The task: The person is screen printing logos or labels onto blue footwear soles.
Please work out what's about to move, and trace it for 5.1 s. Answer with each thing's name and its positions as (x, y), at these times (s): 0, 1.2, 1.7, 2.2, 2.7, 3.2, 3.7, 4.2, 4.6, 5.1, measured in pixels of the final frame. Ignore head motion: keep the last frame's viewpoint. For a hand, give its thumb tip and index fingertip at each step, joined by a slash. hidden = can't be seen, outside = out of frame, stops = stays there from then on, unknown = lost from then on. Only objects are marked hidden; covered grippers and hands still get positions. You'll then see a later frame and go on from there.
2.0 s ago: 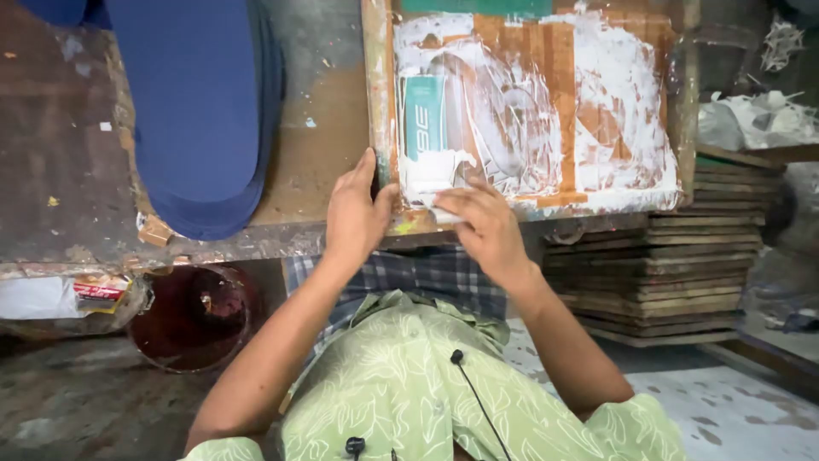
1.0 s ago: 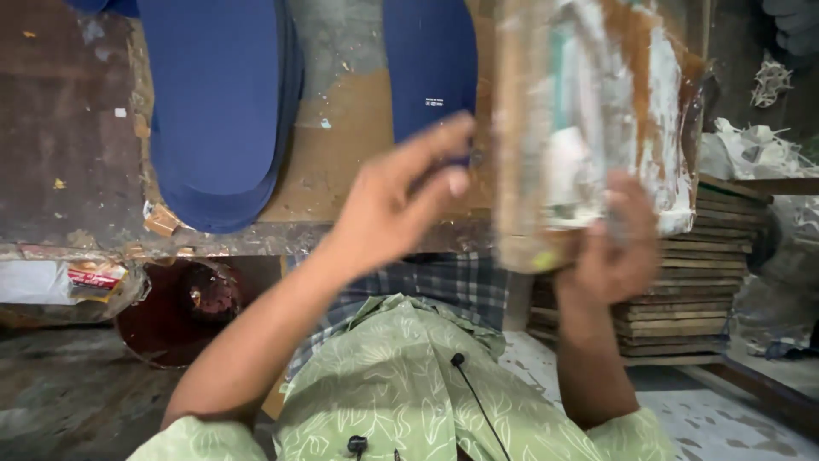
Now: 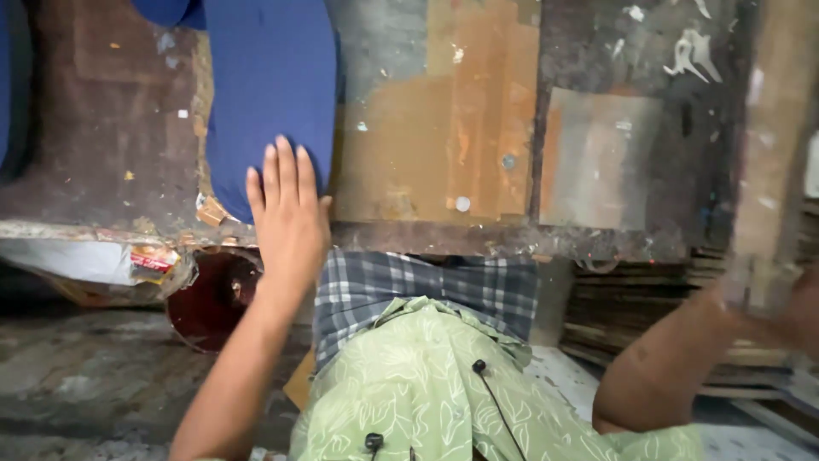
wooden screen printing frame: hidden (749, 173) (733, 171) (581, 110) (583, 104) (593, 102) (752, 144) (770, 127) (745, 157) (768, 188)
small ink-covered squeegee: hidden outside (816, 200) (485, 219) (484, 100) (522, 189) outside outside outside outside
blue footwear sole: (273, 77) (473, 76) (451, 77) (451, 77) (451, 77) (451, 77) (476, 94) hidden hidden hidden
blue footwear sole: hidden (261, 74) (261, 74) (261, 74) (261, 74) (261, 74) (261, 74) (258, 74) (403, 99) (473, 93)
left hand: (331, 197)/(295, 144) (516, 202)/(509, 139) (509, 280)/(516, 207) (436, 188)/(410, 155) (429, 202)/(414, 158) (448, 197)/(439, 155) (443, 108)/(433, 97) (323, 146)/(243, 91) (465, 216)/(453, 168) (503, 267)/(505, 202)

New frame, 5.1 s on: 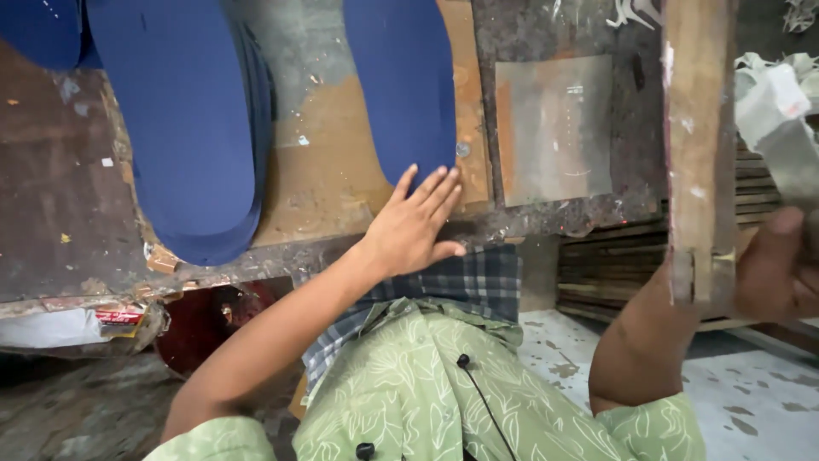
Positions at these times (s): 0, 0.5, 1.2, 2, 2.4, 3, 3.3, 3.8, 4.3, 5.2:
wooden screen printing frame: (700, 128) (508, 69) (508, 66) (706, 62) (730, 54) (680, 85) (714, 123) (553, 87) (511, 71) (506, 74)
small ink-covered squeegee: (787, 141) (443, 199) (417, 175) (789, 129) (786, 121) (780, 107) (817, 134) (547, 176) (469, 193) (419, 200)
blue footwear sole: (403, 77) hidden hidden (416, 67) hidden hidden hidden hidden hidden hidden
blue footwear sole: (177, 100) (177, 100) (177, 100) (177, 100) (177, 100) (360, 80) (406, 54) (354, 72) stops
left hand: (462, 251)/(453, 185) (381, 177)/(352, 144) (376, 197)/(351, 153) (379, 96)/(370, 84) (132, 47)/(57, 30) (434, 201)/(412, 144) (477, 192)/(458, 126) (435, 225)/(418, 138) (382, 171)/(354, 151) (381, 200)/(357, 159)
right hand: (781, 201)/(765, 193) (461, 214)/(437, 190) (432, 198)/(407, 179) (759, 203)/(776, 187) (772, 158)/(779, 143) (786, 176)/(787, 157) (815, 213)/(805, 190) (546, 184)/(549, 154) (479, 209)/(460, 183) (437, 212)/(419, 197)

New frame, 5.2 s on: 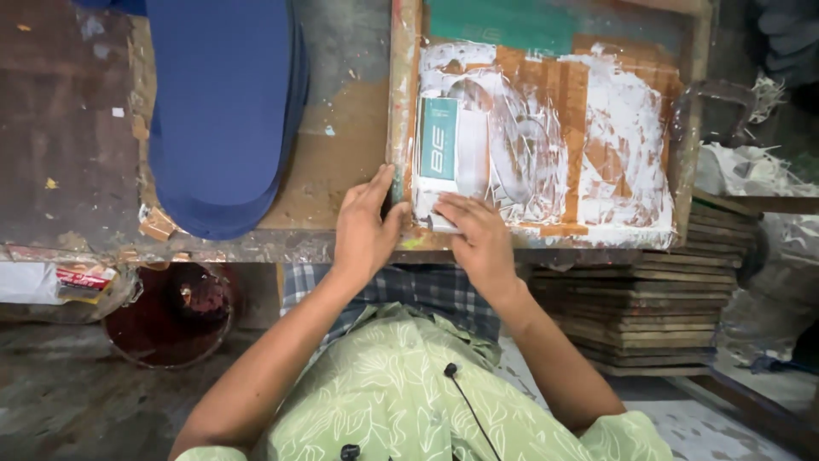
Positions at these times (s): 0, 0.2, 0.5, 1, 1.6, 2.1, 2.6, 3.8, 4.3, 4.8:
wooden screen printing frame: (544, 113) (549, 110) (625, 121) (725, 126) (700, 145) (728, 186) (572, 118) (560, 102) (732, 145) (752, 133)
small ink-covered squeegee: (442, 215) (479, 208) (668, 188) (725, 182) (772, 177) (804, 209) (502, 183) (481, 202) (802, 217) (785, 193)
blue footwear sole: (419, 86) (419, 86) (419, 86) (264, 8) hidden hidden hidden hidden hidden hidden
blue footwear sole: (220, 77) (220, 77) (220, 77) (220, 77) (347, 102) (444, 86) (403, 60) (403, 60) (442, 86) hidden
left hand: (404, 209)/(388, 166) (422, 209)/(411, 162) (396, 103)/(370, 81) outside (404, 216)/(399, 176) (478, 247)/(476, 182) (444, 187)/(419, 153) (422, 202)/(418, 154) (421, 128)/(415, 114) outside
right hand: (456, 229)/(443, 212) (495, 226)/(482, 200) (670, 229)/(696, 215) (778, 233)/(775, 222) (740, 236)/(735, 223) (808, 256)/(765, 225) (514, 204)/(505, 180) (497, 221)/(482, 192) (801, 266)/(818, 231) (723, 262)/(710, 278)

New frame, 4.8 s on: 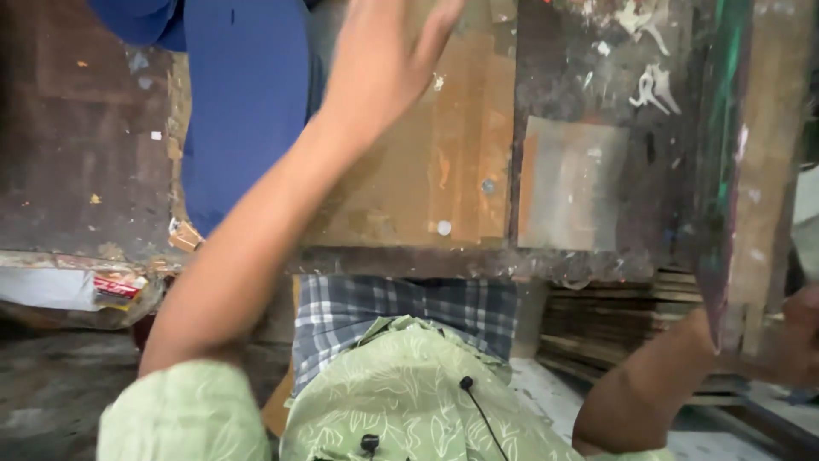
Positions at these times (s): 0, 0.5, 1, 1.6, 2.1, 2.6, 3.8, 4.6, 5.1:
wooden screen printing frame: (755, 160) (724, 194) (731, 231) (573, 145) (564, 140) (554, 135) (739, 175) (739, 221) (642, 179)
small ink-covered squeegee: (785, 216) (776, 201) (797, 239) (489, 200) (489, 151) (457, 226) hidden (808, 233) (671, 239)
blue footwear sole: (246, 90) (360, 132) (469, 116) (424, 82) hidden hidden hidden hidden hidden
blue footwear sole: hidden (257, 97) (257, 97) (257, 97) (257, 97) (257, 97) (257, 97) (465, 105) (488, 130)
left hand: (450, 17)/outside (401, 236)/(407, 199) (491, 270)/(496, 203) (442, 209)/(426, 176) (419, 219)/(408, 178) (421, 219)/(408, 178) (352, 82)/(298, 35) (505, 222)/(498, 163) (507, 266)/(512, 198)
right hand: (732, 287)/(719, 303) (787, 273)/(760, 285) (789, 334)/(784, 326) (506, 228)/(498, 206) (489, 168)/(481, 148) (474, 240)/(457, 215) (723, 295)/(721, 280) (801, 296)/(787, 296) (665, 254)/(671, 231)

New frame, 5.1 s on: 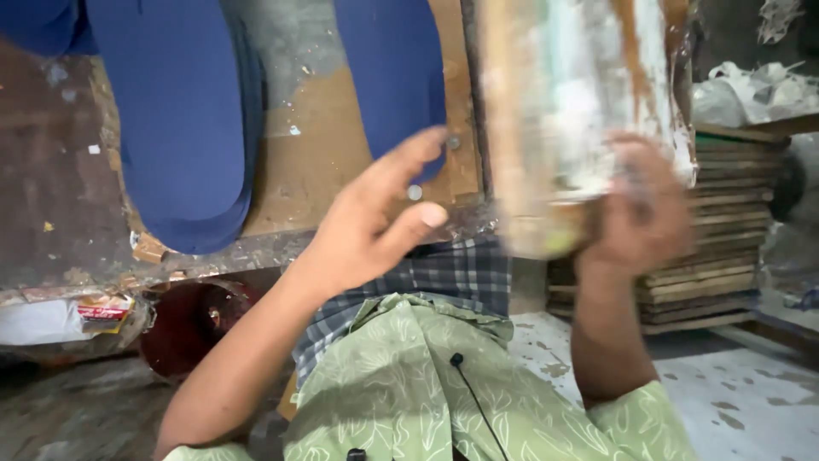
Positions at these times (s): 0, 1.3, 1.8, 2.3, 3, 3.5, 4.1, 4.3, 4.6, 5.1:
wooden screen printing frame: (586, 96) (499, 61) (630, 71) (678, 74) (665, 116) (612, 100) (500, 75) (503, 72) (510, 66) (499, 71)
small ink-covered squeegee: (627, 160) (425, 188) (731, 131) (734, 119) (764, 136) (678, 134) (449, 202) (455, 193) (419, 70) (428, 193)
blue footwear sole: (169, 92) (169, 92) (169, 92) (169, 92) (372, 46) (389, 70) hidden hidden hidden hidden
left hand: (447, 224)/(441, 147) (377, 189)/(356, 144) (363, 97)/(343, 82) unknown
right hand: (623, 178)/(624, 151) (446, 200)/(422, 174) (720, 196)/(754, 166) (729, 205)/(743, 200) (776, 179)/(777, 149) (683, 185)/(702, 157) (462, 210)/(443, 189) (460, 205)/(443, 183) (428, 83)/(412, 64) (443, 206)/(418, 181)

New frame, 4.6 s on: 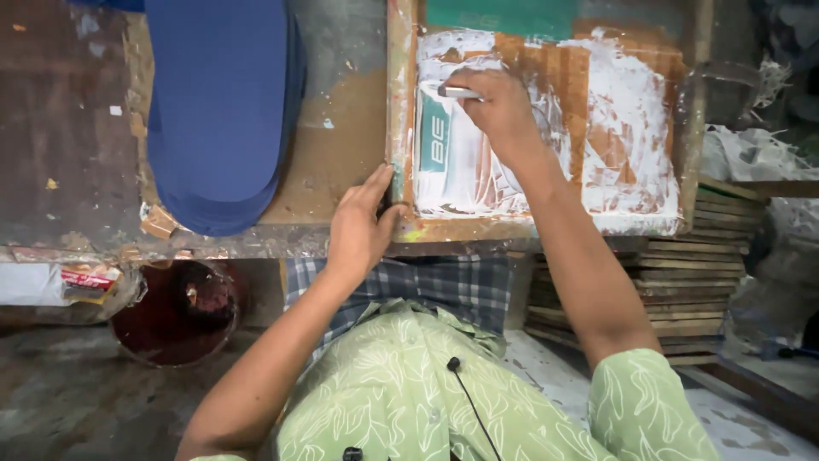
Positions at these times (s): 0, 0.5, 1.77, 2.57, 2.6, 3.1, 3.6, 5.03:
wooden screen printing frame: (548, 102) (540, 105) (697, 129) (701, 177) (692, 176) (556, 108) (554, 107) (696, 92)
small ink-covered squeegee: (459, 92) (454, 208) (748, 160) (788, 191) (780, 188) (470, 206) (466, 97) hidden
blue footwear sole: (218, 77) (218, 77) (259, 80) (447, 92) (445, 92) hidden hidden hidden
left hand: (401, 210)/(386, 166) (408, 206)/(394, 161) (292, 210)/(288, 166) (478, 265)/(477, 204) (475, 270)/(475, 211) (418, 183)/(400, 158) (408, 204)/(395, 163) unknown
right hand: (466, 106)/(453, 86) (466, 222)/(447, 196) (772, 222)/(758, 237) (779, 235)/(771, 210) (780, 234)/(786, 207) (484, 219)/(464, 195) (470, 110)/(460, 91) (753, 205)/(751, 207)

